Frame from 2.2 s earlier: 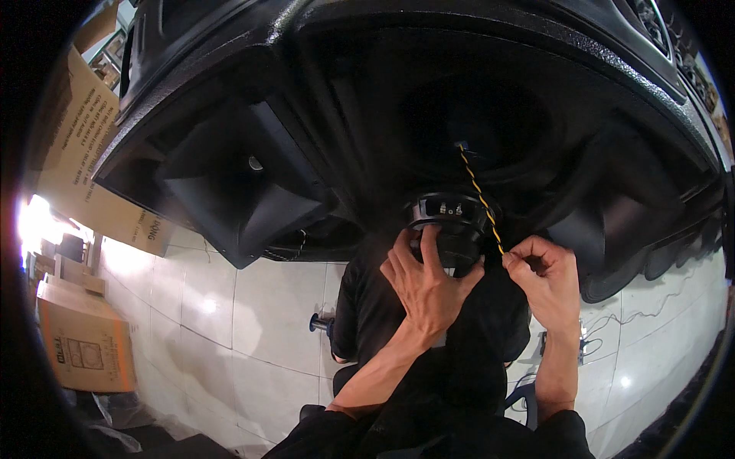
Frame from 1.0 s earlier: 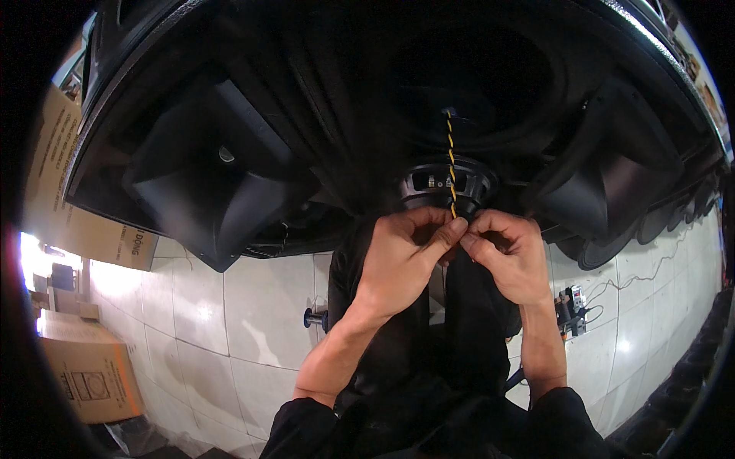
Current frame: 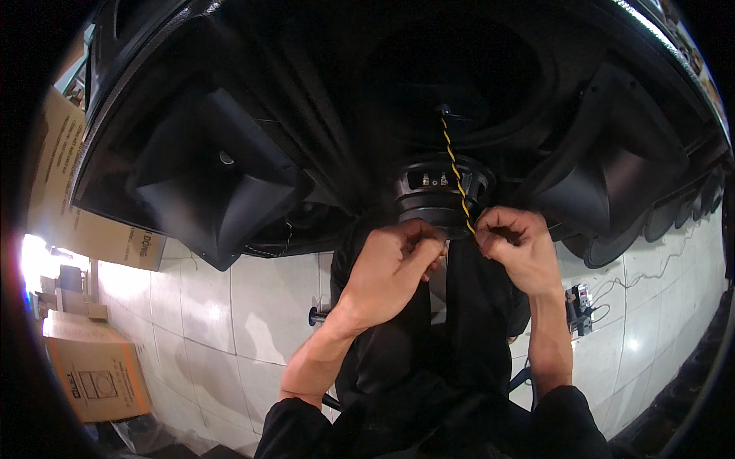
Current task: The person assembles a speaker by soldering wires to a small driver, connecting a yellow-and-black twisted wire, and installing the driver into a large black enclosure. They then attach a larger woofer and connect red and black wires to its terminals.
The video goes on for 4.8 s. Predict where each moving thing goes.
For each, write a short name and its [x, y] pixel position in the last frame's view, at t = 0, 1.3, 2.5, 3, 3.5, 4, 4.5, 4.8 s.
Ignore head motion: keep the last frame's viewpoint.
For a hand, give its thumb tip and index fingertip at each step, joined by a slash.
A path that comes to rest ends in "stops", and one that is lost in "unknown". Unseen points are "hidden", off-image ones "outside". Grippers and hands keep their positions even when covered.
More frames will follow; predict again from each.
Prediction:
yellow-and-black twisted wire: [457, 176] [448, 171] [447, 169] [439, 172] [415, 143] [415, 145] [424, 141] [435, 145]
left hand: [436, 241]/[445, 251] [455, 235]/[456, 237] [450, 234]/[457, 229] [410, 229]/[412, 219] [422, 191]/[419, 188] [429, 184]/[429, 182] [429, 178]/[423, 174] [434, 179]/[425, 173]
right hand: [476, 240]/[471, 241] [471, 251]/[476, 241] [467, 257]/[472, 244] [465, 244]/[467, 235] [459, 189]/[459, 175] [459, 191]/[454, 172] [461, 178]/[457, 167] [463, 178]/[461, 166]

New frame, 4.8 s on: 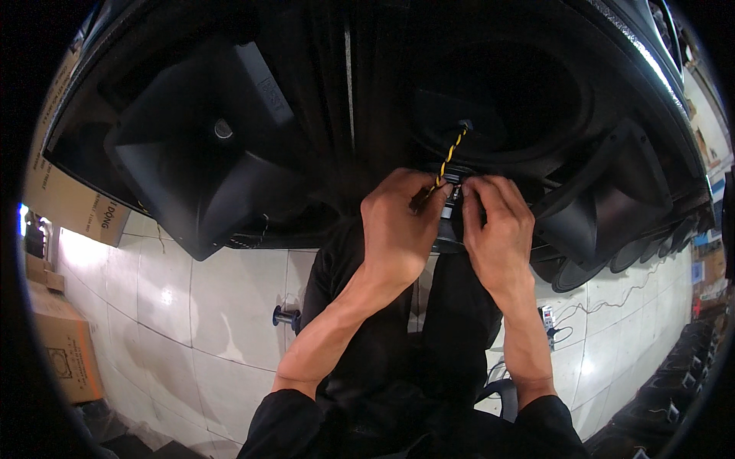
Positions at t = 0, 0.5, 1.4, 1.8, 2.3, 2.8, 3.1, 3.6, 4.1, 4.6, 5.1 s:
yellow-and-black twisted wire: [449, 156] [458, 161] stops
right hand: [470, 194]/[471, 182] [472, 203]/[473, 194] [473, 184]/[473, 177] [489, 186]/[475, 176] [488, 185]/[473, 175] [478, 184]/[486, 183] [486, 181]/[492, 181] [493, 191]/[474, 181] [472, 186]/[474, 180] [488, 171]/[487, 165] [489, 194]/[474, 184]

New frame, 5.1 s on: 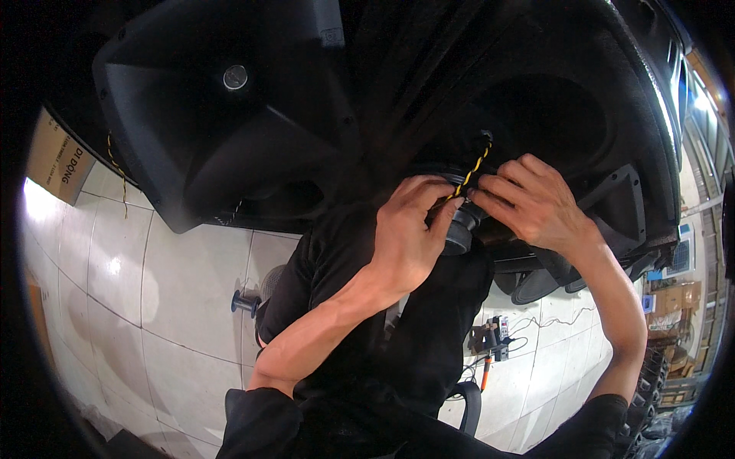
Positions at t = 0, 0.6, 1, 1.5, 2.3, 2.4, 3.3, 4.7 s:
yellow-and-black twisted wire: [475, 168] [467, 175] [470, 172] [485, 177] [483, 187] [482, 186] [498, 165] [499, 163]
left hand: [449, 202]/[448, 190] [452, 210]/[450, 196] [446, 207]/[446, 191] [431, 219]/[434, 206] [425, 209]/[430, 197] [425, 207]/[430, 196] [429, 197]/[434, 186] [434, 193]/[437, 184]
right hand: [493, 204]/[482, 192] [482, 202]/[477, 192] [499, 202]/[489, 182] [479, 217]/[469, 200] [473, 203]/[465, 193] [469, 208]/[466, 193] stops

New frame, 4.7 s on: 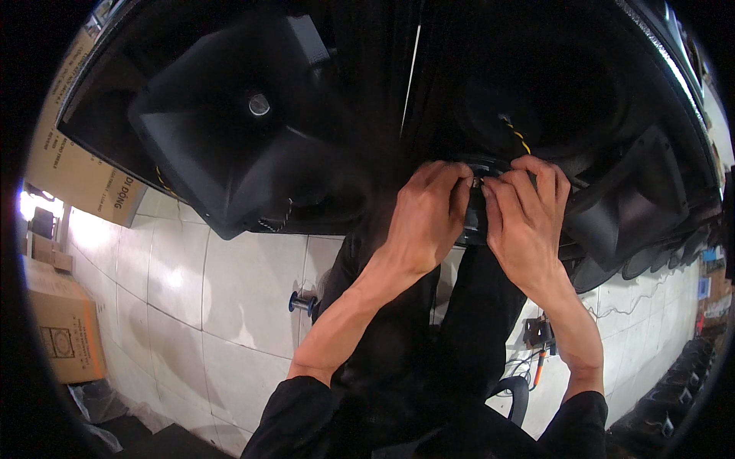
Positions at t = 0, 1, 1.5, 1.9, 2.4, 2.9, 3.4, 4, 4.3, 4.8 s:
yellow-and-black twisted wire: [524, 145] [520, 146] [516, 148] stops
left hand: [463, 183]/[465, 173] [461, 186]/[463, 177] [452, 198]/[474, 178] [456, 182]/[477, 174] [467, 181]/[475, 174] [475, 166]/[469, 161] [461, 179]/[483, 170] [449, 178]/[470, 166] [452, 182]/[462, 166] [448, 174]/[456, 163]
right hand: [495, 196]/[494, 181] [490, 197]/[489, 189] [491, 203]/[490, 194] [485, 200]/[484, 189] [481, 199]/[482, 184] stops

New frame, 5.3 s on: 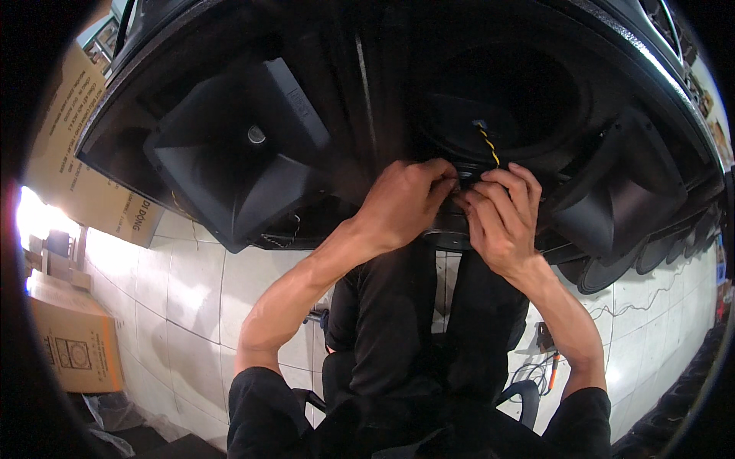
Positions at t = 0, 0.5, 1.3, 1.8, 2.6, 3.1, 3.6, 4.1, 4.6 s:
left hand: [448, 184]/[449, 177] [445, 187]/[450, 179] [452, 187]/[455, 182] [439, 198]/[445, 178] [446, 187]/[451, 179] [441, 193]/[445, 180] [453, 201]/[456, 177] [443, 190]/[452, 169] [362, 235]/[361, 223]
right hand: [469, 203]/[471, 195] [469, 202]/[470, 194] [470, 202]/[472, 194] [470, 205]/[471, 197] [471, 206]/[471, 197] [471, 206]/[471, 199] [471, 205]/[472, 197] [465, 206]/[468, 191] [533, 281]/[546, 269]

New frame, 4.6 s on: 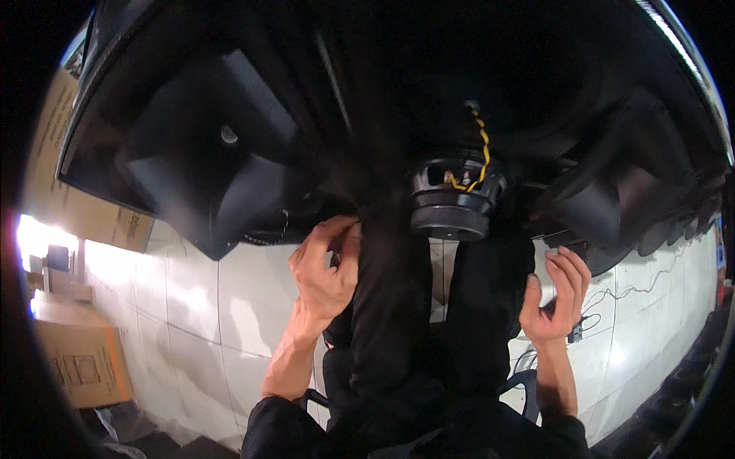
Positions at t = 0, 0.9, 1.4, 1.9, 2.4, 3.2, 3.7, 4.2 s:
blue spool of solder: [306, 314] [310, 306] [356, 321] [411, 315] [396, 300] [383, 253] [408, 220] [405, 213]
orange-and-gray soldering iron: [557, 350] [557, 350] [557, 350] [557, 350] [557, 350] [584, 367] [543, 275] [526, 244]
left hand: [351, 229]/[349, 217] [318, 305]/[316, 304] [341, 326]/[346, 295] [375, 313]/[387, 284] [360, 304]/[389, 270] [335, 247]/[353, 227] [364, 206]/[372, 196] [373, 205]/[377, 189]
right hand: [535, 274]/[549, 262] [543, 279]/[547, 266] [433, 338]/[430, 322] [455, 330]/[458, 314] [567, 372]/[568, 356] [571, 392]/[579, 381] [564, 325]/[564, 291] [553, 289]/[550, 259]

